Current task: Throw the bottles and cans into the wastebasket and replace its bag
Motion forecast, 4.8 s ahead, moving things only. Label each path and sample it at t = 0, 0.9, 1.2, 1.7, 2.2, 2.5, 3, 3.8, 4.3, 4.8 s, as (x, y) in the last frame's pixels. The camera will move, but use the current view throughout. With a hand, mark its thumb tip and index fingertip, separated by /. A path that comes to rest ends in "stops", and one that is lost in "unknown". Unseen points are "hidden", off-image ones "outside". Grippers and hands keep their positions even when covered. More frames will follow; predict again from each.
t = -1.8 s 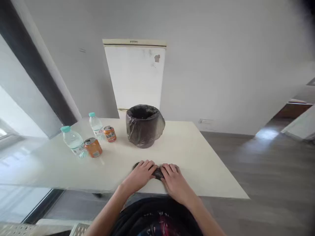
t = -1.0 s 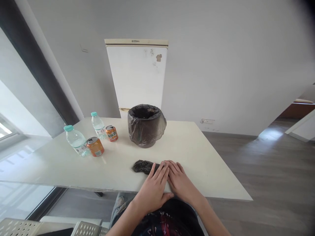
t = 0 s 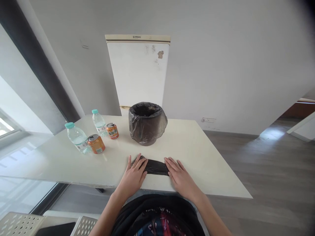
folded black trash bag: (156, 167) (164, 163) (163, 163) (167, 161) (152, 167) (155, 172) (151, 169) (148, 172) (176, 156) (188, 146)
left hand: (145, 171)/(150, 161) (156, 174)/(161, 164) (157, 174)/(160, 168) (156, 176)/(161, 171) (152, 174)/(151, 159) (148, 177)/(155, 174) (146, 176)/(152, 176) (137, 165)/(141, 164) (138, 166)/(142, 166) (139, 167)/(143, 166)
right hand: (169, 172)/(162, 160) (178, 150)/(175, 151) (165, 160)/(164, 155) (168, 157)/(168, 155) (163, 174)/(150, 160) (157, 180)/(151, 163) (152, 175)/(147, 161) (145, 193)/(138, 174) (176, 166)/(171, 150) (187, 149)/(185, 141)

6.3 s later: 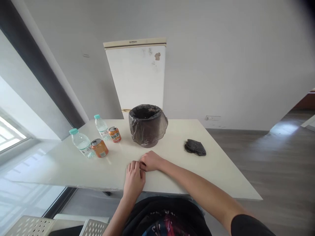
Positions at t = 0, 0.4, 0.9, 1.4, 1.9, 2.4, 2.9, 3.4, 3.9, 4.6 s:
clear bottle with teal cap: (82, 144) (82, 144) (82, 144) (82, 144) (82, 144) (79, 142) (63, 101) (142, 98) (146, 112) hidden
left hand: (139, 171)/(142, 170) (140, 171)/(142, 170) (140, 171)/(142, 169) (140, 171)/(142, 169) (82, 140)/(68, 140) (89, 144)/(77, 144) (88, 105)/(62, 103) (147, 102)/(138, 92) (148, 116)/(146, 108) (152, 122)/(157, 120)

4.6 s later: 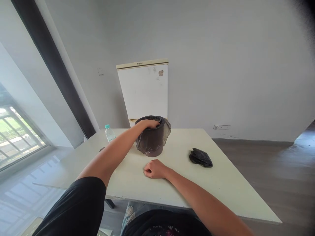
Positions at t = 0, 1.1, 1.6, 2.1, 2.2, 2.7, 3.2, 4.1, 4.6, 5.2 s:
clear bottle with teal cap: (110, 134) (110, 134) (110, 134) (109, 124) (109, 123) (146, 117) (149, 125) stops
orange soda can: (120, 143) (120, 143) (120, 143) (120, 143) (120, 143) (120, 143) (120, 143) (121, 143) (119, 127) (147, 121)
left hand: (156, 131)/(161, 129) (154, 129)/(156, 123) (122, 114)/(119, 110) unknown

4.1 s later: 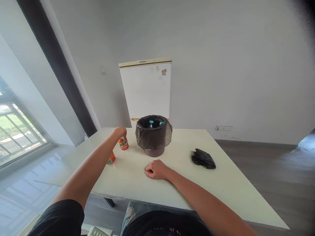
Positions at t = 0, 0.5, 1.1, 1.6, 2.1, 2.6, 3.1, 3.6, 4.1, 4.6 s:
orange soda can: (124, 142) (121, 126) (152, 119) hidden hidden hidden hidden hidden hidden hidden
orange soda can: (111, 158) (111, 158) (111, 158) (111, 158) (111, 158) (108, 155) (141, 103) (151, 123) (149, 123) (147, 126)
left hand: (128, 140)/(125, 135) (122, 126)/(119, 120) (151, 120)/(153, 112) (148, 131)/(153, 128) (112, 136)/(117, 126) (110, 155)/(112, 149) (142, 108)/(138, 94) (151, 127)/(152, 120) (152, 125)/(152, 122) (134, 143)/(131, 141)
right hand: (148, 173)/(154, 173) (148, 173)/(154, 174) (148, 172)/(153, 174) (148, 173)/(153, 174) (148, 173)/(153, 174) (148, 173)/(154, 174) (148, 173)/(153, 174) (148, 173)/(154, 174) (148, 174)/(154, 173) (158, 152)/(162, 157)

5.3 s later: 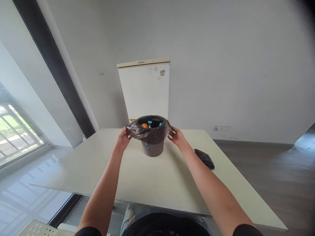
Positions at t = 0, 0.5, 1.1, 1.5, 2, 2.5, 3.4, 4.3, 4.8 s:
left hand: (127, 127)/(127, 129) (121, 115)/(124, 118) (120, 113)/(123, 117) (131, 126)/(125, 123) (114, 121)/(118, 122) (137, 123)/(135, 125) (129, 116)/(130, 116) (128, 116)/(134, 118) (129, 112)/(131, 121)
right hand: (173, 125)/(172, 127) (185, 117)/(182, 118) (192, 117)/(189, 125) (179, 131)/(183, 125) (186, 129)/(185, 125) (172, 128)/(172, 127) (178, 125)/(178, 117) (185, 112)/(178, 117) (183, 108)/(181, 119)

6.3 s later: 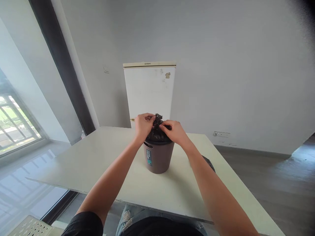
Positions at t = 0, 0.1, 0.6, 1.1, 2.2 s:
left hand: (155, 117)/(156, 117) (155, 118)/(156, 118) (155, 116)/(156, 118) (157, 114)/(156, 116) (147, 122)/(145, 121)
right hand: (161, 125)/(161, 130) (163, 126)/(159, 128) (160, 129)/(157, 132) (162, 125)/(159, 121) (171, 126)/(172, 130)

